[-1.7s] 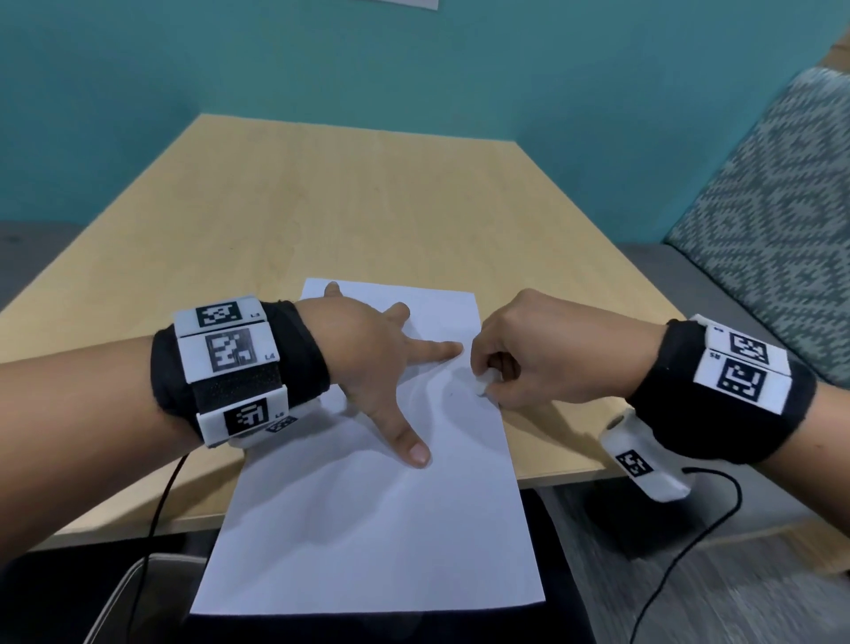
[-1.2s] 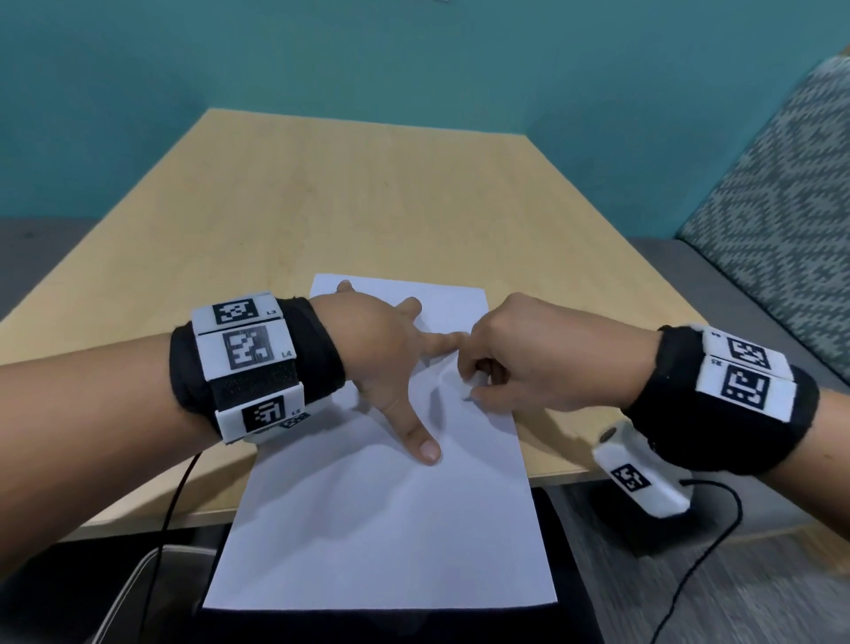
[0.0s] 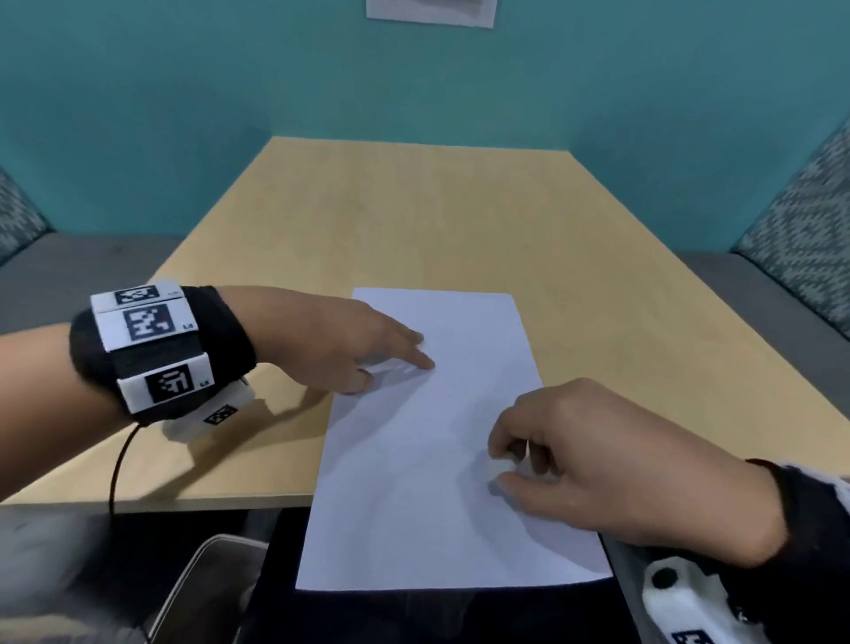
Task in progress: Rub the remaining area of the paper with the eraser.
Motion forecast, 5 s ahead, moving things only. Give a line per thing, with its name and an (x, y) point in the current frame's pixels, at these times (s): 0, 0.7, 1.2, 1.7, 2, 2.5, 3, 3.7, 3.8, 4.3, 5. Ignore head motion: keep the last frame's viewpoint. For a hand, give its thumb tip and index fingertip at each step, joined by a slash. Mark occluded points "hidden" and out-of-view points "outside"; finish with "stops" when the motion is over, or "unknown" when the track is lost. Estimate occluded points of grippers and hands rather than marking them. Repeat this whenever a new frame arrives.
white sheet of paper: (442, 418) (458, 402) (456, 403) (453, 403) (453, 403) (455, 417) (451, 418) (453, 419) (453, 419) (450, 423) (452, 439)
small white eraser: (509, 465) (540, 405) (471, 407) (460, 422) (466, 406) (523, 407) (457, 433) (462, 418) (472, 398) (522, 394) (489, 385)
left hand: (369, 374)/(436, 360) (405, 439)/(453, 362) (413, 470)/(460, 365) (410, 472)/(459, 360) (411, 472)/(458, 361) (402, 464)/(461, 359) (404, 466)/(464, 351) (403, 468)/(464, 351) (404, 467)/(465, 351) (410, 460)/(461, 357) (426, 454)/(471, 348)
right hand: (496, 476)/(501, 458) (542, 406)/(546, 400) (466, 410)/(477, 403) (464, 424)/(469, 424) (469, 408)/(475, 408) (528, 411)/(524, 401) (464, 439)/(472, 438) (477, 422)/(488, 424) (486, 404)/(495, 403) (523, 399)/(529, 394) (500, 386)/(511, 389)

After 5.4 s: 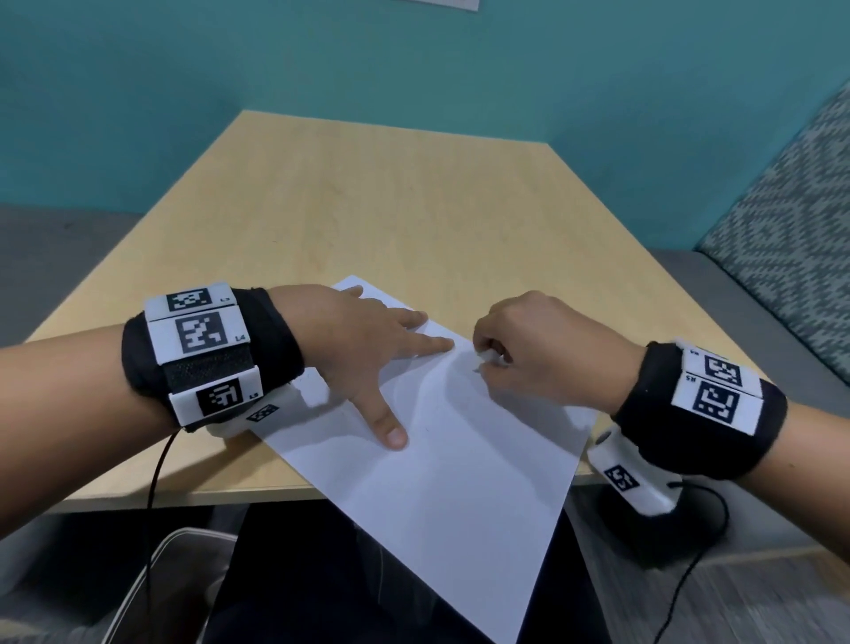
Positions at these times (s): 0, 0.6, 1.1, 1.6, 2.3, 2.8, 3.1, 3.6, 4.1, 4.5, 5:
white sheet of paper: (433, 428) (434, 431) (418, 401) stops
small white eraser: (485, 360) (533, 388) (521, 405) (469, 388) (506, 406) (505, 396) (501, 398) (481, 421) (492, 394) (473, 417) (516, 354)
left hand: (408, 445)/(450, 336) (413, 438)/(471, 355) (419, 465)/(463, 352) (417, 467)/(472, 343) (430, 478)/(486, 358) (430, 477)/(482, 354) (428, 479)/(484, 354) (427, 478)/(483, 354) (427, 475)/(477, 348) (427, 474)/(474, 345) (432, 469)/(471, 333)
right hand: (491, 367)/(498, 369) (536, 396)/(533, 384) (522, 413)/(519, 400) (475, 391)/(486, 390) (510, 413)/(505, 408) (509, 405)/(508, 399) (505, 407)/(516, 406) (489, 416)/(493, 423) (484, 396)/(504, 399) (467, 418)/(492, 420) (517, 350)/(524, 354)

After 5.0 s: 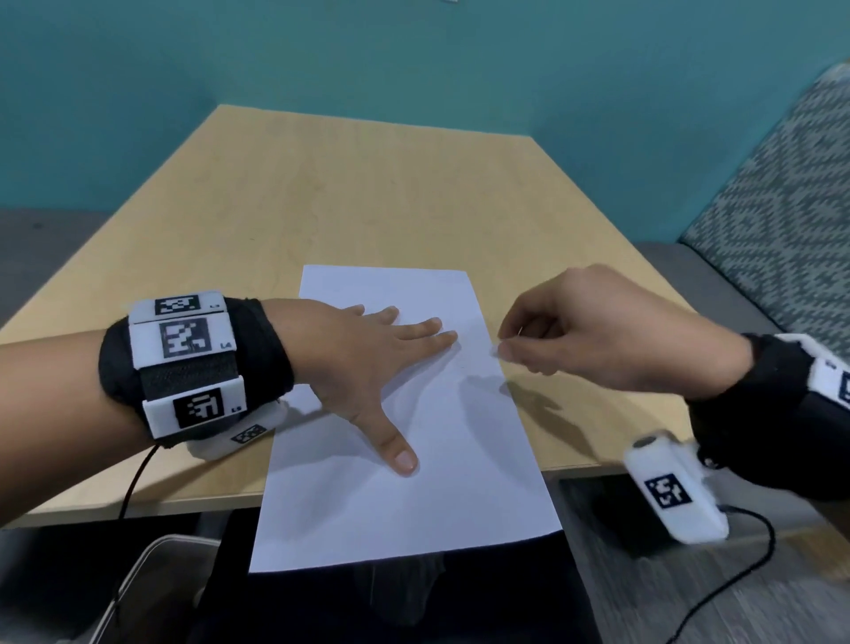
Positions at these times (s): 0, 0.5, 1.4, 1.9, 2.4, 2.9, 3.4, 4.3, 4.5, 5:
white sheet of paper: (394, 398) (396, 392) (395, 391) (395, 388) (395, 389) (394, 391) (396, 390) (397, 391) (413, 390) (420, 391)
small white eraser: (497, 349) (468, 412) (434, 411) (431, 390) (416, 413) (476, 409) (423, 390) (427, 394) (445, 394) (407, 388)
left hand: (413, 469)/(452, 329) (352, 479)/(416, 345) (349, 481)/(416, 343) (352, 481)/(417, 343) (351, 478)/(412, 336) (369, 471)/(408, 329) (334, 479)/(391, 336) (335, 480)/(394, 336) (335, 473)/(392, 329) (334, 482)/(392, 339)
right hand: (498, 345)/(505, 349) (467, 420)/(466, 410) (437, 413)/(444, 407) (436, 400)/(442, 396) (422, 414)/(429, 411) (478, 412)/(478, 408) (427, 395)/(436, 391) (432, 402)/(425, 390) (451, 395)/(453, 392) (413, 391)/(412, 394)

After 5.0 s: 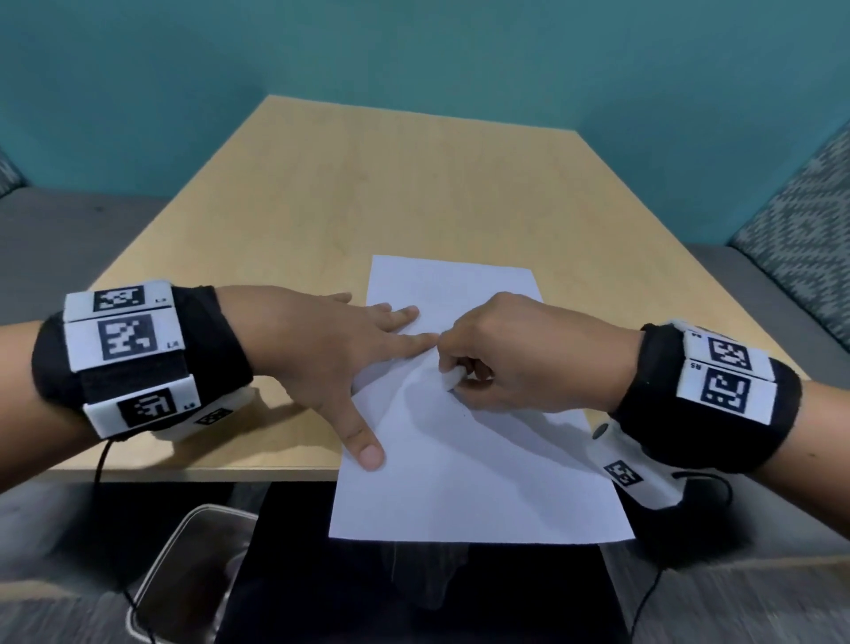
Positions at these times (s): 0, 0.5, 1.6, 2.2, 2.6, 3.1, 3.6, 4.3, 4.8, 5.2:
small white eraser: (453, 377) (465, 412) (477, 388) (461, 392) (450, 413) (453, 376) (481, 396) (452, 383) (435, 400) (429, 388)
left hand: (380, 464)/(436, 329) (378, 464)/(432, 329) (416, 461)/(441, 327) (401, 464)/(437, 327) (400, 464)/(436, 327) (397, 466)/(431, 325) (397, 450)/(418, 334) (388, 463)/(419, 336) (388, 465)/(406, 335) (386, 460)/(401, 322)
right hand: (458, 381)/(457, 383) (470, 415)/(461, 406) (478, 395)/(479, 380) (470, 396)/(477, 395) (456, 417)/(467, 419) (458, 383)/(469, 381) (490, 394)/(497, 398) (460, 389)/(467, 390) (441, 399)/(450, 402) (437, 390)/(446, 390)

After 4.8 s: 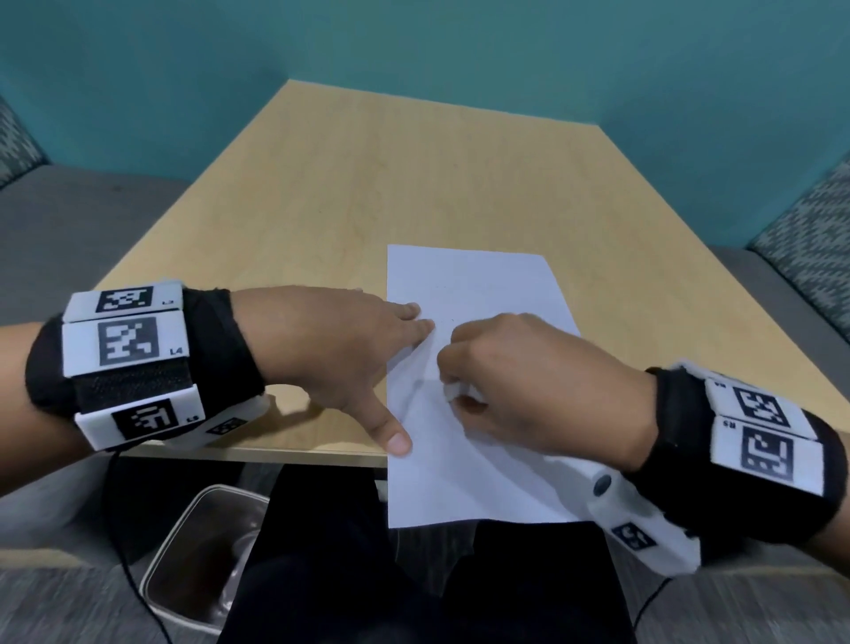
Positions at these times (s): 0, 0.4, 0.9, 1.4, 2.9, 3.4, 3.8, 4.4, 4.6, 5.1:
small white eraser: (456, 390) (450, 379) (457, 360) (475, 387) (646, 374) (634, 374) (630, 368) (528, 360) (529, 374) (639, 361)
left hand: (408, 453)/(425, 325) (405, 448)/(421, 312) (403, 451)/(422, 313) (404, 451)/(422, 314) (455, 237)/(464, 221) (475, 272)/(477, 243) (505, 347)/(520, 287) (473, 424)/(522, 313) (475, 424)/(521, 312) (476, 266)/(488, 232)
right hand: (462, 390)/(471, 394) (458, 381)/(467, 382) (462, 367)/(470, 367) (481, 389)/(487, 387) (639, 372)/(646, 372) (642, 380)/(636, 351) (623, 365)/(628, 370) (534, 360)/(549, 366) (538, 371)/(558, 378) (634, 359)/(640, 357)

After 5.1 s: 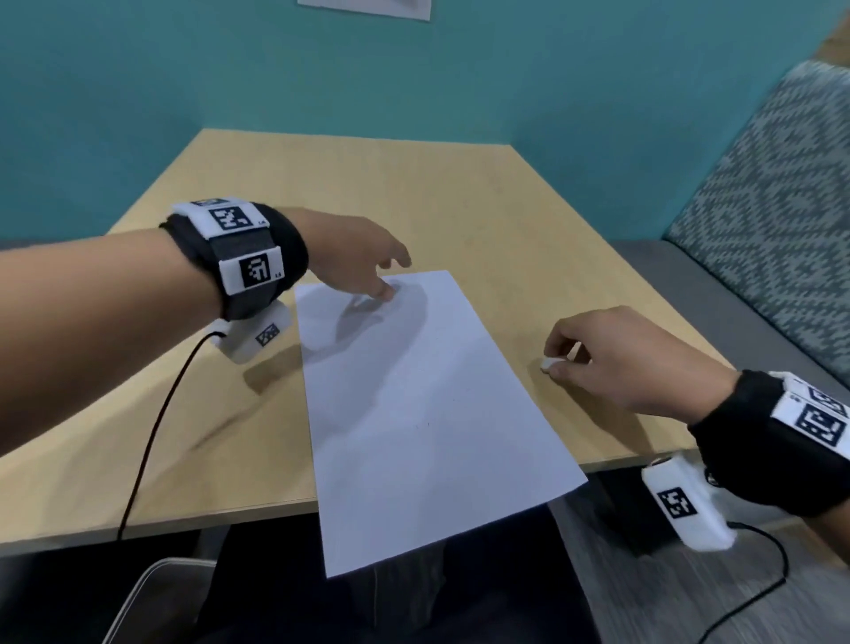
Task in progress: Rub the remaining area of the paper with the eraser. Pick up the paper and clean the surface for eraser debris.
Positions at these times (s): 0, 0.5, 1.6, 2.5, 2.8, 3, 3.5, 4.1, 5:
white sheet of paper: (404, 396) (404, 397) (335, 444) outside outside (166, 607) (210, 575) (141, 610) (131, 623)
left hand: (391, 294)/(401, 260) (373, 312)/(366, 267) (174, 355)/(183, 355) outside outside outside outside (197, 563)/(182, 524) (171, 580)/(156, 530)
right hand: (546, 362)/(552, 360) (498, 551)/(473, 494) (491, 509)/(477, 487) outside (209, 627)/(196, 618) (252, 568)/(242, 569) (260, 529)/(250, 530) (203, 559)/(174, 581) (208, 565)/(173, 585)

